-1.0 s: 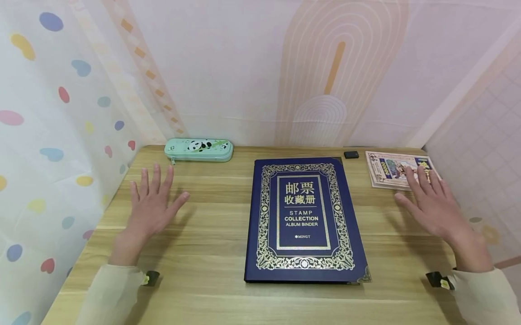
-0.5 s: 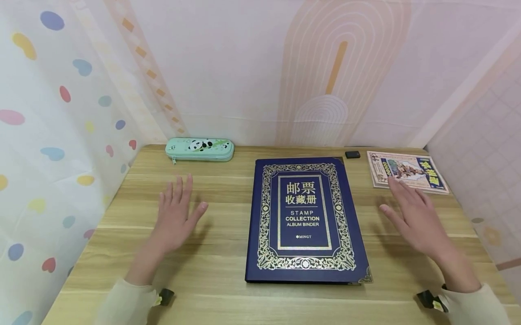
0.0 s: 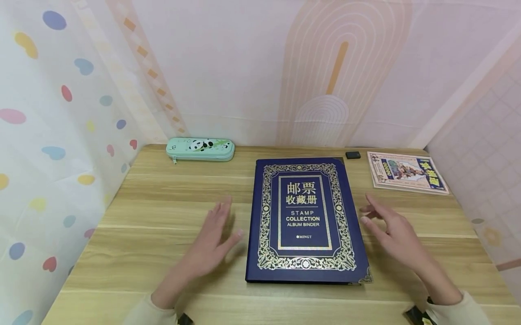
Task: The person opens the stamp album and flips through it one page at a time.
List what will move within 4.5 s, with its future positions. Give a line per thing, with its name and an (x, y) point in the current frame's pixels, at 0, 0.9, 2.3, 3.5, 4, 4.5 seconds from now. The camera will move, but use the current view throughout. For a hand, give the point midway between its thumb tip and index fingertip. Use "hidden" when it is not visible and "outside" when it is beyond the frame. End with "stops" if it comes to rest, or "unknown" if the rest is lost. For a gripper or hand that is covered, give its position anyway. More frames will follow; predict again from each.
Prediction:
navy blue stamp album: (304, 218) (306, 215) (288, 205) (249, 214) (239, 216) (241, 223)
left hand: (224, 212) (250, 232) (319, 238) (164, 208) (116, 206) (126, 213)
right hand: (350, 204) (345, 208) (327, 185) (322, 229) stops

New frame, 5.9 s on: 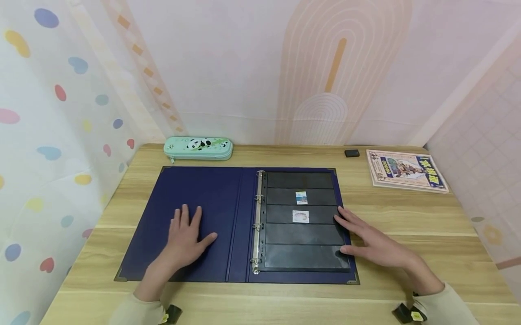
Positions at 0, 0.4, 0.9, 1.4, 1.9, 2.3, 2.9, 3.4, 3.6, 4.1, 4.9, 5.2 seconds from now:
black album page with blue and white stamps: (302, 219) (302, 219) (302, 219) (302, 219) (302, 219) (301, 220) (301, 220) (301, 220) (301, 220) (301, 219) (295, 215) (290, 220)
left hand: (196, 220) (227, 218) (230, 219) (231, 219) (230, 220) (231, 219) (231, 220) (230, 220) (229, 220) (229, 220) (239, 212) (251, 214)
right hand: (323, 231) (324, 223) (324, 196) (320, 187) (314, 190) (313, 192) (312, 191) (317, 197) (319, 202) (326, 213) (308, 210) (294, 216)

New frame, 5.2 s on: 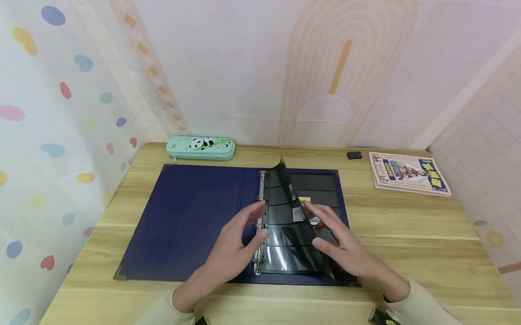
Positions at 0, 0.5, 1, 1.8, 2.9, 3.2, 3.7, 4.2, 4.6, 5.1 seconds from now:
black album page with blue and white stamps: (293, 221) (283, 221) (274, 217) (248, 213) (233, 213) (225, 212) (219, 213) (218, 221) (225, 222) (225, 222)
left hand: (254, 215) (261, 208) (249, 207) (211, 199) (196, 191) (186, 188) (173, 189) (168, 210) (187, 215) (223, 226)
right hand: (296, 218) (296, 212) (304, 213) (321, 205) (316, 226) unknown

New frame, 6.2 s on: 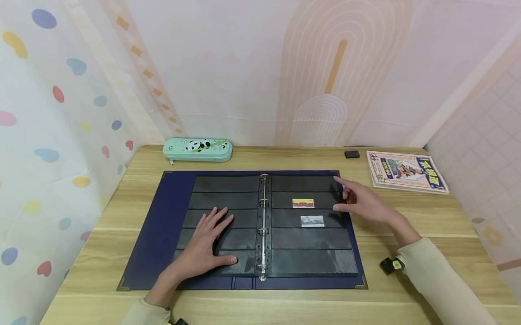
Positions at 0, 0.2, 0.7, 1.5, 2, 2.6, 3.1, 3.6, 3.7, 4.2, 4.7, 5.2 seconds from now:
black album page with yellow-red and grey stamps: (309, 224) (309, 224) (309, 224) (308, 225) (308, 224) (307, 222) (298, 222) (284, 225) (281, 224) (271, 224) (254, 220) (241, 215)
right hand: (320, 191) (317, 190) (315, 195) (323, 197) (329, 214) (328, 215) (307, 221) (290, 224) (286, 225) (286, 226) (309, 211) (317, 217)

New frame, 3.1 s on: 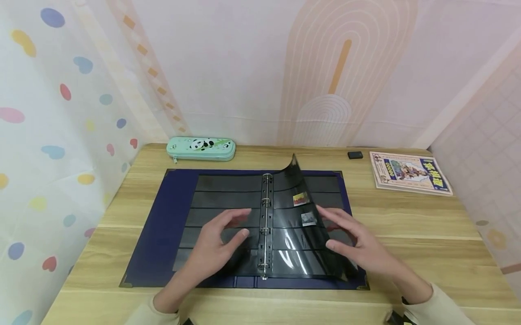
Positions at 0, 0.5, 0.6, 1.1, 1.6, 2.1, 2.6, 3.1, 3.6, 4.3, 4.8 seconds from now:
black album page with yellow-red and grey stamps: (301, 221) (287, 224) (284, 223) (274, 223) (257, 218) (244, 214) (235, 212) (231, 212) (221, 214) (216, 218) (220, 222)
left hand: (238, 219) (255, 213) (254, 210) (246, 209) (225, 203) (209, 196) (201, 189) (190, 189) (176, 190) (173, 198) (174, 200)
right hand: (310, 221) (293, 224) (289, 225) (289, 225) (311, 211) (319, 217) (321, 230) stops

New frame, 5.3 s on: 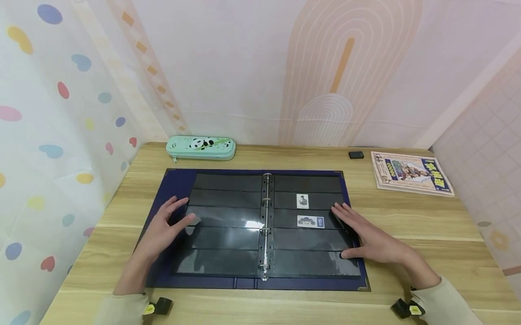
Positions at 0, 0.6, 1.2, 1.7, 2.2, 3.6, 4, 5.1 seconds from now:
black album page with portrait and blue-grey stamps: (311, 224) (311, 224) (311, 224) (311, 224) (310, 224) (310, 225) (311, 222) (297, 225)
left hand: (181, 207) (188, 215) unknown

